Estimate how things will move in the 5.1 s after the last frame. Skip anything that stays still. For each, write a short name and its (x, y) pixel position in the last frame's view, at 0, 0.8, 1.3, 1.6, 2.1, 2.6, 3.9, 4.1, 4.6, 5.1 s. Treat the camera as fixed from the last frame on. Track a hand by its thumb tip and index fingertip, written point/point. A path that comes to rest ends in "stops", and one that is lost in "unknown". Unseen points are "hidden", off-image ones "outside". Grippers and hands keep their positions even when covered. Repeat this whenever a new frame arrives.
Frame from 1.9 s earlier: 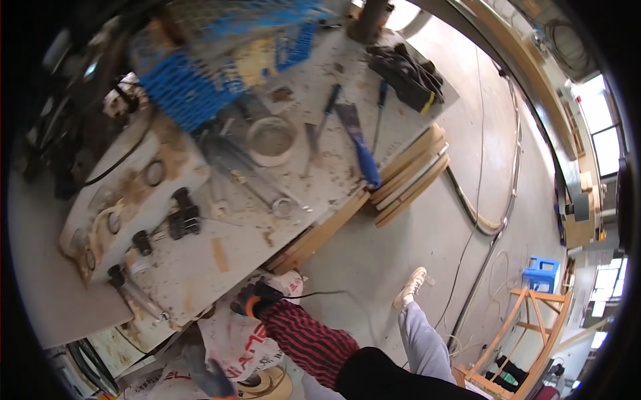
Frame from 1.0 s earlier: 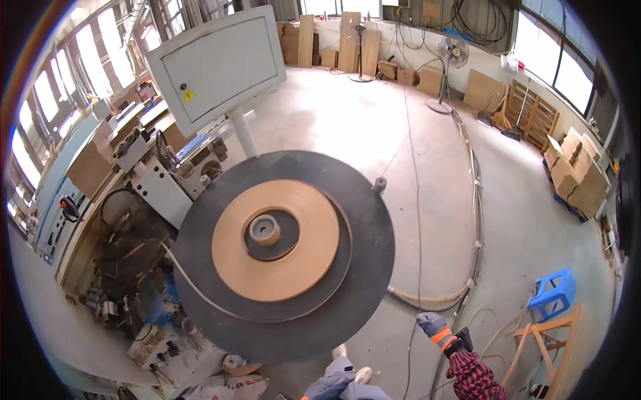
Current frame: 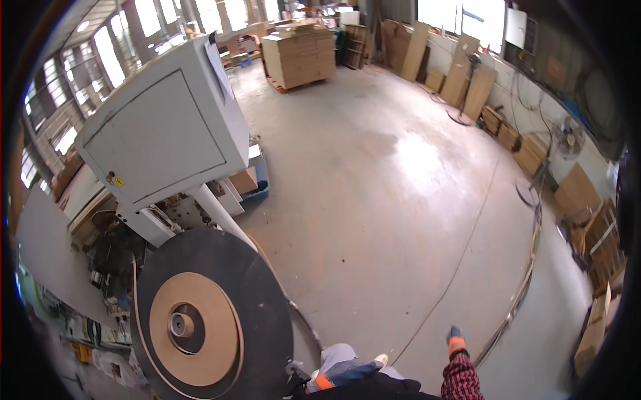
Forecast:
light wood panel: hidden (198, 115) (198, 115) (198, 115) (197, 115) (211, 125) (188, 180) (177, 177) (135, 168) (135, 168)
left hand: (371, 372)/(375, 370) (374, 167)/(376, 163) (293, 119)/(297, 122) (238, 125)/(242, 127) (206, 129)/(205, 132) (231, 132)/(233, 138) (212, 166)/(206, 178) (200, 172)/(195, 182) (217, 102)/(213, 108) (218, 128)/(219, 131)
right hand: (448, 333)/(449, 332) (379, 224)/(379, 227) (329, 123)/(330, 122) (263, 114)/(262, 118) (213, 110)/(212, 108) (223, 116)/(223, 118) (192, 167)/(196, 171) (202, 141)/(199, 141) (215, 99)/(217, 102) (232, 96)/(229, 98)

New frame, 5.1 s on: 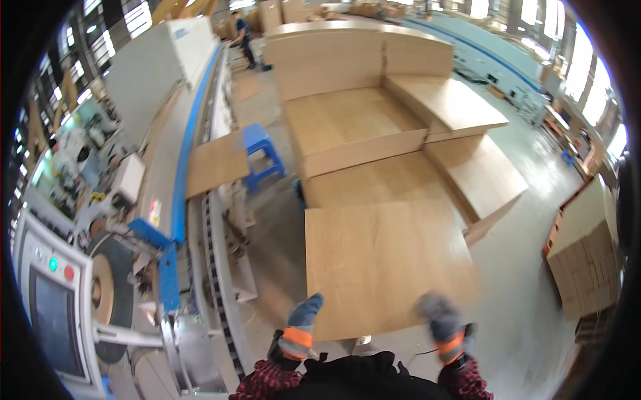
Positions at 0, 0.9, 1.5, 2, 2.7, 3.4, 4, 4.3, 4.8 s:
light wood panel: (389, 268) (182, 332) (209, 249) (144, 160) stops
light wood panel: (376, 184) (376, 184) (376, 184) (381, 212) (379, 225) (367, 253) (291, 322) (235, 338) (228, 280)
left hand: (318, 300)/(321, 297) (245, 368)/(228, 358) (216, 289)/(203, 282) (334, 273)/(322, 262) (382, 287)/(342, 276) (332, 302)/(316, 296) (247, 370)/(242, 362) (217, 367)/(202, 365) (224, 312)/(208, 304)
right hand: (431, 306)/(429, 294) (291, 318)/(294, 317) (260, 266)/(271, 253) (439, 196)/(457, 198) (441, 211)/(454, 207) (438, 233)/(451, 234) (401, 278)/(395, 281) (317, 316)/(309, 320) (282, 263)/(286, 268)

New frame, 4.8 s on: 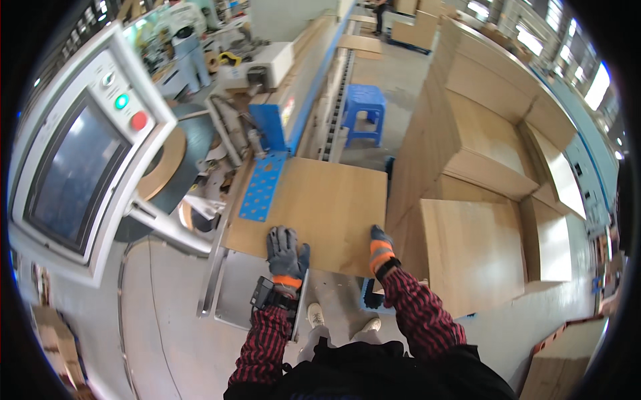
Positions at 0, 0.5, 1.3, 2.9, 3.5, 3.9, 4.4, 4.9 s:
light wood panel: (311, 215) (371, 42) stops
light wood panel: (473, 255) (462, 257) (336, 278) (368, 37) stops
light wood panel: hidden hidden (476, 252) (476, 252) (431, 271) (340, 279) (308, 233) (319, 211)
left hand: (306, 246)/(291, 230) (356, 236)/(348, 224) (252, 294)/(237, 290) (337, 221)/(326, 213) (368, 286)/(368, 286) (266, 309)/(248, 312) (301, 276)/(282, 259) (300, 248)/(283, 234)
right hand: (375, 226)/(372, 231) (507, 255)/(515, 254) (405, 313)/(401, 313) (463, 263)/(473, 255) (477, 297)/(477, 298) (404, 298)/(400, 297) (366, 256)/(367, 262) (363, 230)/(364, 240)

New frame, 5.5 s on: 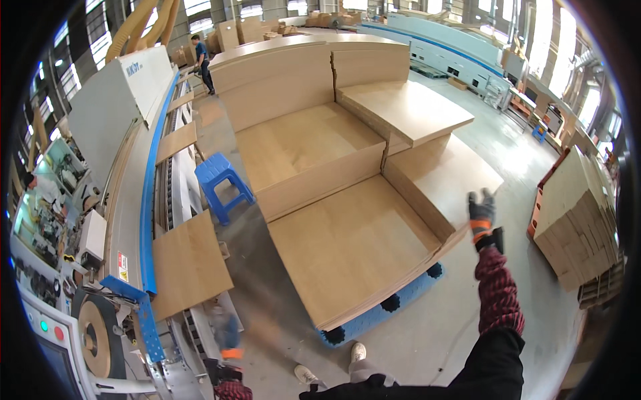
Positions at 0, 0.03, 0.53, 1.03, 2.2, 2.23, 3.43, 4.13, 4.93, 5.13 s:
light wood panel: (351, 245) (351, 245) (357, 241) (358, 261) (262, 368) (253, 369) (158, 133) stops
light wood panel: hidden hidden hidden hidden (344, 271) (344, 271) (350, 269) (320, 305) (205, 357) (201, 344)
left hand: (229, 317)/(214, 313) (244, 315)/(231, 311) (297, 289)/(294, 289) (317, 327)/(307, 323) outside outside (260, 342)/(248, 332) (273, 350)/(276, 348) (227, 389)/(208, 381) (217, 374)/(198, 367)
right hand: (470, 195)/(483, 191) (477, 190)/(491, 187) (489, 170)/(496, 180) (475, 186)/(481, 179) (349, 341)/(349, 343) (337, 346)/(338, 347) (386, 244)/(410, 231) (395, 288)/(405, 283) (277, 341)/(289, 346) (267, 328)/(283, 332)

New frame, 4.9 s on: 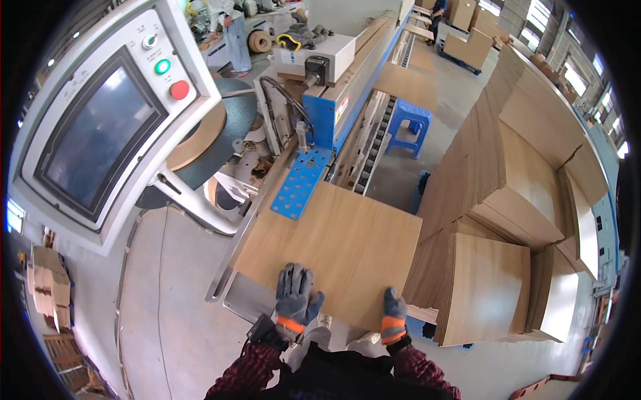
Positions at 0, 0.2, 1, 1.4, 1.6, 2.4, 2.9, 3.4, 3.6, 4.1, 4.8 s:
light wood panel: (330, 250) (335, 236) (439, 55) stops
light wood panel: (489, 288) (489, 288) (483, 288) (480, 287) (448, 294) (333, 247) (346, 221) (446, 47) stops
light wood panel: hidden hidden hidden hidden (484, 289) (484, 289) (484, 289) (484, 289) (474, 287) (464, 293) (337, 277)
left hand: (322, 294)/(309, 273) (327, 274)/(315, 253) (389, 262)/(384, 246) (427, 308)/(421, 300) (372, 292)/(368, 294) (320, 290)/(309, 269) (331, 261)/(320, 239) (361, 230)/(352, 213) (416, 304)/(413, 306) (399, 288)/(392, 291) (292, 303)/(275, 284)
right hand: (388, 288)/(385, 298) (393, 271)/(391, 283) (511, 296)/(521, 302) (506, 312)/(512, 320) (469, 341)/(468, 340) (384, 291)/(383, 300) (395, 263)/(388, 268) (484, 306)/(488, 303) (513, 302)/(524, 310) (486, 325)/(489, 334) (381, 316)/(380, 314)

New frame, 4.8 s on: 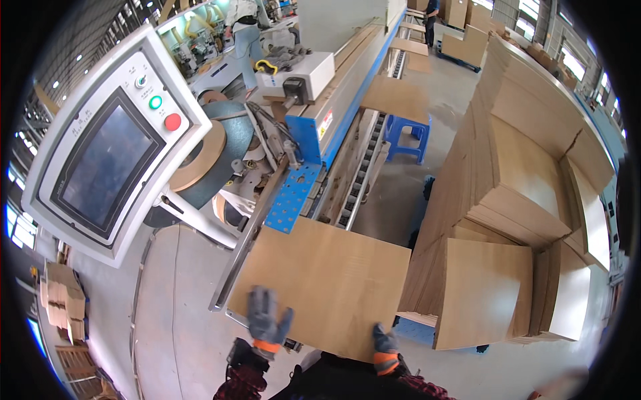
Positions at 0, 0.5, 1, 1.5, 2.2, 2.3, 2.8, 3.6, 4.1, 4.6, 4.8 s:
light wood panel: (320, 285) (347, 237) (369, 199) (406, 59) stops
light wood panel: (590, 212) (590, 212) (590, 212) (589, 218) (590, 217) (590, 217) (546, 273) (469, 300) (353, 286) (331, 252) (334, 238)
light wood panel: hidden hidden hidden hidden (573, 231) (572, 232) (473, 251) (464, 286) stops
left hand: (288, 311)/(271, 293) (323, 274)/(311, 253) (335, 217)/(324, 200) (330, 252)/(319, 237) (393, 281)/(387, 267) (409, 283)/(403, 269) (451, 274)/(446, 258) (420, 292)/(402, 270) (281, 285)/(275, 279) (309, 284)/(289, 267) (315, 271)/(295, 254)
right hand: (379, 324)/(379, 322) (387, 272)/(388, 281) (550, 307)/(542, 316) (580, 243)/(577, 254) (591, 249)/(583, 248) (591, 245)/(585, 243) (493, 308)/(486, 306) (502, 352)/(494, 357) (416, 327)/(411, 334) (385, 300)/(387, 312) (391, 284)/(394, 295)

